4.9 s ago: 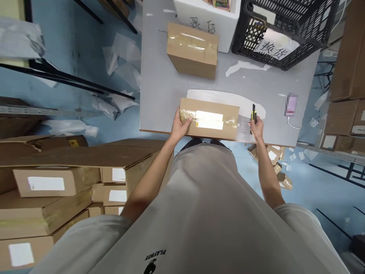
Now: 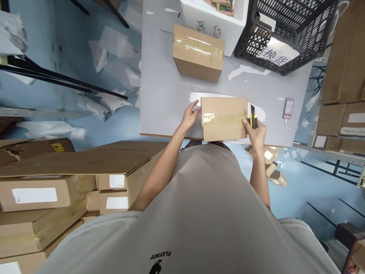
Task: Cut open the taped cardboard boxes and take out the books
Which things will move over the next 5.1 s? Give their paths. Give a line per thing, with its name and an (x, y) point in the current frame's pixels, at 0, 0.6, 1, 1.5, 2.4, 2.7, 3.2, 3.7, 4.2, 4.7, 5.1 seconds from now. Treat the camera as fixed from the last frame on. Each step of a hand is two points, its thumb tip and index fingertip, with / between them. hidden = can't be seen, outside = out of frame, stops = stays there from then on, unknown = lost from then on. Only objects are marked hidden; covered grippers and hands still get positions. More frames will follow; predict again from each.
taped cardboard box with white label: (224, 119) (224, 119) (223, 119) (224, 119) (223, 120) (225, 118) (222, 116) (221, 116) (221, 116) (226, 115) (215, 119)
yellow and black utility knife: (253, 118) (215, 126) (207, 128) (204, 124) (256, 126) (250, 128) (247, 124) (243, 124) (244, 125) (257, 137) (249, 122)
left hand: (202, 106)/(202, 101) (206, 106)/(206, 99) (207, 107)/(207, 99) (206, 108)/(207, 101) (206, 104)/(205, 97) (221, 107)/(218, 95) (241, 118)/(240, 112) (241, 118)/(240, 112) (241, 119)/(240, 112) (236, 118)/(234, 104) (206, 114)/(192, 98)
right hand: (244, 118)/(247, 122) (214, 134)/(216, 119) (207, 134)/(208, 119) (202, 138)/(206, 119) (251, 129)/(261, 120) (246, 131)/(252, 122) (246, 128)/(247, 116) (244, 132)/(243, 117) (245, 137)/(245, 123) (256, 139)/(257, 130) (244, 118)/(244, 122)

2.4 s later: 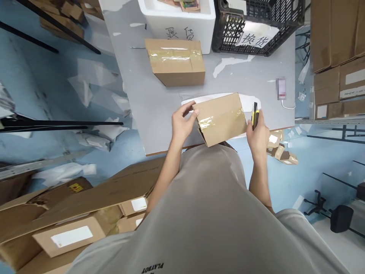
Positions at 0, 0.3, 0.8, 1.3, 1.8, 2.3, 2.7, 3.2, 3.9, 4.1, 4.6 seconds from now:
taped cardboard box with white label: (221, 119) (222, 118) (218, 117) (217, 116) (217, 117) (223, 115) (213, 120) (192, 125) (222, 122) (221, 123) (217, 124)
yellow and black utility knife: (255, 116) (249, 119) (245, 117) (241, 117) (243, 119) (258, 127) (247, 113) (229, 116) (251, 114) (250, 115) (217, 124)
left hand: (199, 110)/(197, 102) (215, 108)/(209, 97) (238, 113)/(235, 107) (238, 113)/(235, 107) (237, 114)/(235, 107) (232, 115)/(227, 101) (202, 119)/(185, 107) (160, 125)/(155, 123) (194, 119)/(198, 125) (191, 124)/(195, 124) (202, 136)/(197, 121)
right hand: (250, 122)/(258, 109) (246, 124)/(249, 113) (246, 122)/(243, 109) (244, 126)/(240, 111) (246, 130)/(243, 116) (258, 130)/(256, 120) (241, 110)/(241, 114) (223, 114)/(225, 118) (247, 118)/(248, 123) (247, 119)/(246, 122) (216, 127)/(213, 120)

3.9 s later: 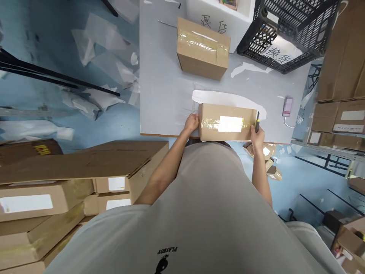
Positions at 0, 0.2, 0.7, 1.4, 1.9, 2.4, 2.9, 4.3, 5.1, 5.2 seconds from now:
taped cardboard box with white label: (228, 123) (227, 123) (224, 122) (224, 121) (225, 121) (226, 120) (225, 122) (231, 115) (231, 110) (231, 110)
yellow and black utility knife: (257, 123) (256, 123) (225, 122) (212, 125) (208, 123) (242, 123) (256, 125) (254, 113) (221, 123) (219, 123)
left hand: (201, 112)/(203, 119) (197, 116)/(200, 118) (208, 130)/(205, 115) (206, 129)/(205, 112) (206, 127)/(204, 111) (205, 125)/(201, 111) (207, 126)/(198, 112) unknown
right hand: (253, 125)/(252, 130) (252, 126)/(250, 129) (224, 125)/(221, 118) (214, 126)/(210, 121) (215, 123)/(212, 122) (246, 124)/(243, 126) (261, 125)/(255, 125) (251, 113)/(254, 110) (219, 126)/(218, 118) (217, 126)/(216, 119)

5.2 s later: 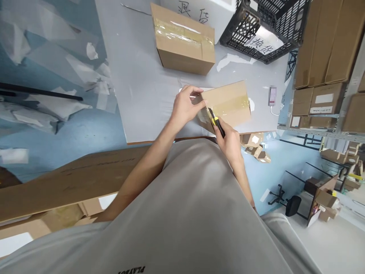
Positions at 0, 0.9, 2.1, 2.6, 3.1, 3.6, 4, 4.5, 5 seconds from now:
taped cardboard box with white label: (225, 107) (225, 108) (225, 107) (218, 106) (214, 105) (213, 105) (216, 106) (215, 105) (218, 105)
yellow and black utility knife: (217, 123) (208, 122) (273, 112) (273, 110) (279, 108) (276, 107) (275, 112) (268, 110) (264, 124)
left hand: (206, 102)/(203, 94) (208, 102)/(204, 94) (208, 98)/(200, 90) (206, 88)/(197, 78) (199, 87)/(193, 80) (194, 86)/(192, 83) (201, 87)/(195, 82) (197, 88)/(192, 82) (201, 85)/(194, 82)
right hand: (216, 126)/(212, 119) (213, 125)/(211, 118) (251, 106)/(250, 111) (243, 115)/(244, 118) (246, 115)/(243, 105) (242, 114)/(243, 104) (242, 119)/(245, 109) (251, 114)/(252, 109) (247, 108)/(247, 103)

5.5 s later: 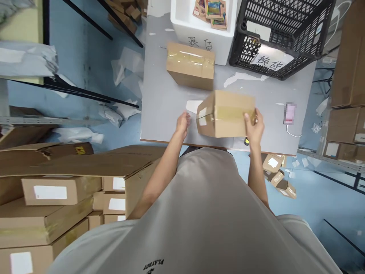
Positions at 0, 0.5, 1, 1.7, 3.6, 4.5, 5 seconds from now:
taped cardboard box with white label: (226, 114) (218, 120) (197, 122) (191, 120) (190, 129) (184, 127) (184, 127)
left hand: (184, 109)/(190, 112) (199, 112)/(200, 115) (179, 118)/(177, 117) (176, 129)/(173, 123) (173, 124)/(170, 121) (200, 127)/(194, 124) (203, 134)/(205, 120)
right hand: (246, 114)/(253, 108) (259, 124)/(256, 123) unknown

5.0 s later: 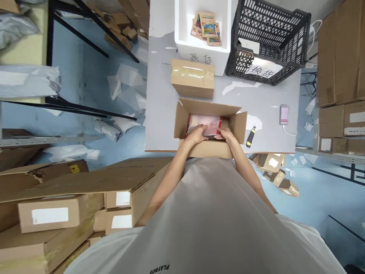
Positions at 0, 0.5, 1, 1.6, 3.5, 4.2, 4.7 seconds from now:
red book: (205, 126) (216, 117) (211, 123) (217, 113) (251, 122) (215, 115) (226, 119)
translucent plastic wrapping bag: (204, 126) (215, 121) (209, 125) (222, 113) (202, 117) (197, 122) (194, 125)
left hand: (207, 139)/(208, 126) (209, 126)/(210, 119) (203, 120)/(204, 115) (226, 129)/(220, 118) (223, 120)/(221, 118) (209, 125)/(206, 120) (220, 136)/(216, 117)
right hand: (216, 128)/(216, 130) (222, 115)/(222, 121) (225, 124)/(222, 121) (219, 132)/(218, 124) (257, 127)/(254, 124) (229, 118)/(238, 106) (233, 119)/(229, 115)

